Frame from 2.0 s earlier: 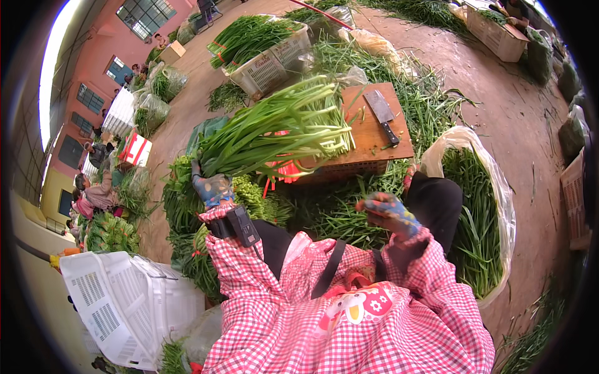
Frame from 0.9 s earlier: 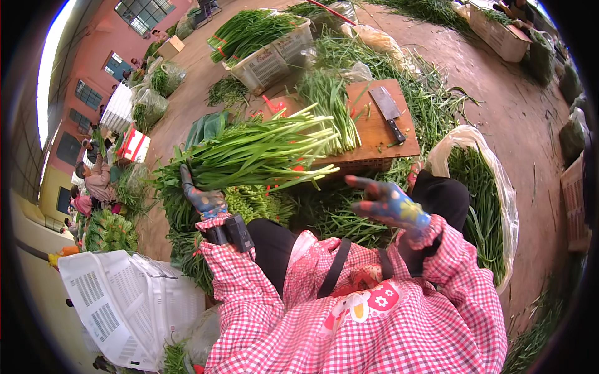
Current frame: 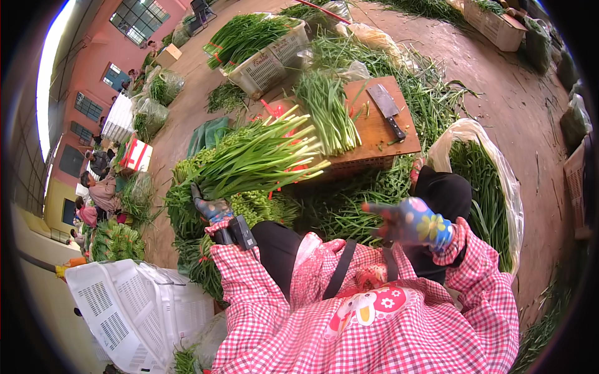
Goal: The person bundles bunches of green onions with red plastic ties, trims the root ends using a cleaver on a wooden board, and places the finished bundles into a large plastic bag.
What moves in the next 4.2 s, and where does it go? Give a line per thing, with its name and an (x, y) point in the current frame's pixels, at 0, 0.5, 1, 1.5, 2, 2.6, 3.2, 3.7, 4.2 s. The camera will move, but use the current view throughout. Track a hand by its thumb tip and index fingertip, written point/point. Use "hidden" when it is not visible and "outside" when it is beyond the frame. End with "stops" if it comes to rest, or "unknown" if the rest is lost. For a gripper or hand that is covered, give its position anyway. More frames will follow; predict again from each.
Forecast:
bunch of green onions: (248, 159) (258, 167) (247, 185) (255, 198) (247, 200) (252, 211) (252, 235) (261, 204) (265, 198)
left hand: (190, 182)/(199, 169) (188, 167)/(195, 149) (177, 175)/(181, 162) (176, 171)/(185, 167) (171, 184)/(182, 177) (164, 210)/(173, 207) (162, 244)/(166, 244) (184, 183)/(190, 171) (192, 192)/(195, 175)
right hand: (382, 229)/(375, 207) (326, 169)/(315, 175) (378, 228)/(369, 215) (327, 179)/(318, 172) (386, 180)/(384, 176) (356, 217)/(342, 215) (349, 202)/(350, 195) (348, 219)/(333, 192) (369, 186)/(363, 172)

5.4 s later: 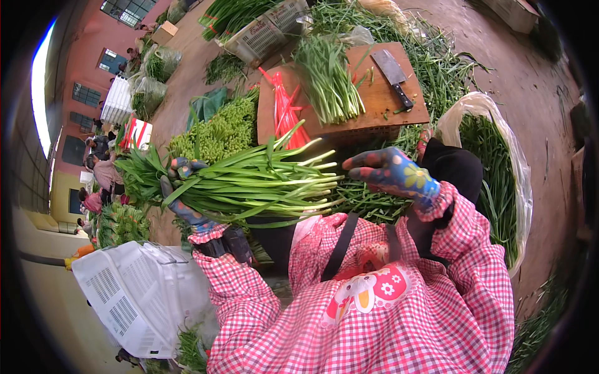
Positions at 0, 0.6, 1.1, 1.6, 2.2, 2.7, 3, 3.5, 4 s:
left hand: (162, 176)/(170, 162) (157, 180)/(162, 171) (156, 184)/(164, 176) (155, 173)/(163, 169) (159, 178)/(164, 173) (170, 185)/(172, 175) (168, 176)/(172, 164) stops
right hand: (357, 175)/(350, 166) (380, 194)/(378, 199) (334, 182)/(323, 183) (375, 202)/(367, 213) (352, 188)/(343, 165) (407, 157)/(395, 157) (353, 177)/(337, 166) (359, 164)/(347, 159) (345, 169)/(334, 170)

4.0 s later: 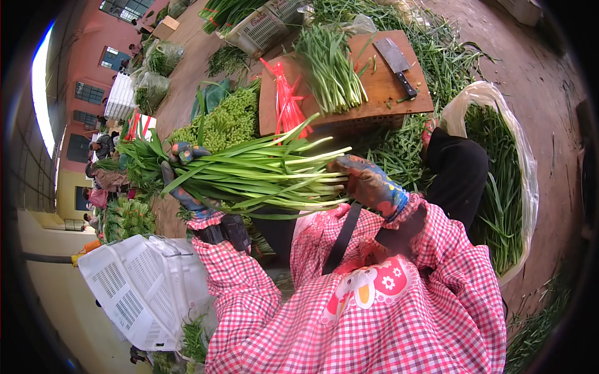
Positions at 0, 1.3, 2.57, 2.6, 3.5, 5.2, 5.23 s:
bunch of green onions: (239, 175) (240, 169) (233, 167) (235, 166) (254, 136) (265, 132) (265, 134)
left hand: (163, 161)/(171, 154) (171, 151)/(182, 140) (169, 149)/(179, 137) (171, 147)/(182, 136) (184, 138)/(193, 129) (193, 140)/(201, 128) (193, 139)/(201, 128)
right hand: (344, 158)/(333, 159) (355, 189)/(348, 178) (331, 140)/(325, 143) (325, 142)/(320, 146) (362, 181)/(357, 154) (330, 152)/(321, 152) (330, 152)/(321, 152)

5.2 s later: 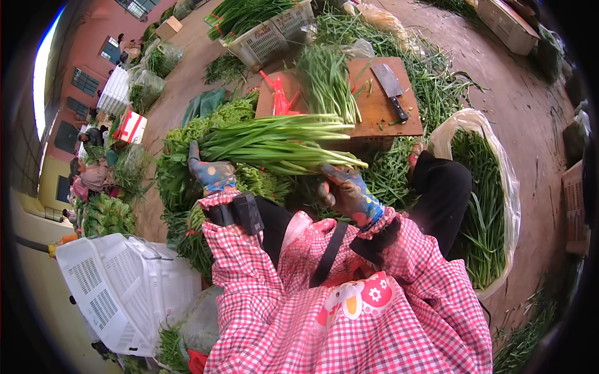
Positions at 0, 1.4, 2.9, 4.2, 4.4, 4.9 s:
bunch of green onions: (262, 144) (237, 142) (219, 112) (244, 116) (242, 125) (239, 124)
left hand: (191, 139)/(201, 129) (172, 143)/(191, 136) (154, 115)/(169, 106) (171, 90)/(189, 78) (163, 98)/(180, 80) (161, 111)/(172, 101)
right hand: (327, 164)/(318, 164) (332, 179)/(337, 156) (377, 219)/(362, 206) (326, 191)/(316, 190) (348, 215)/(346, 217) (343, 184)/(335, 151)

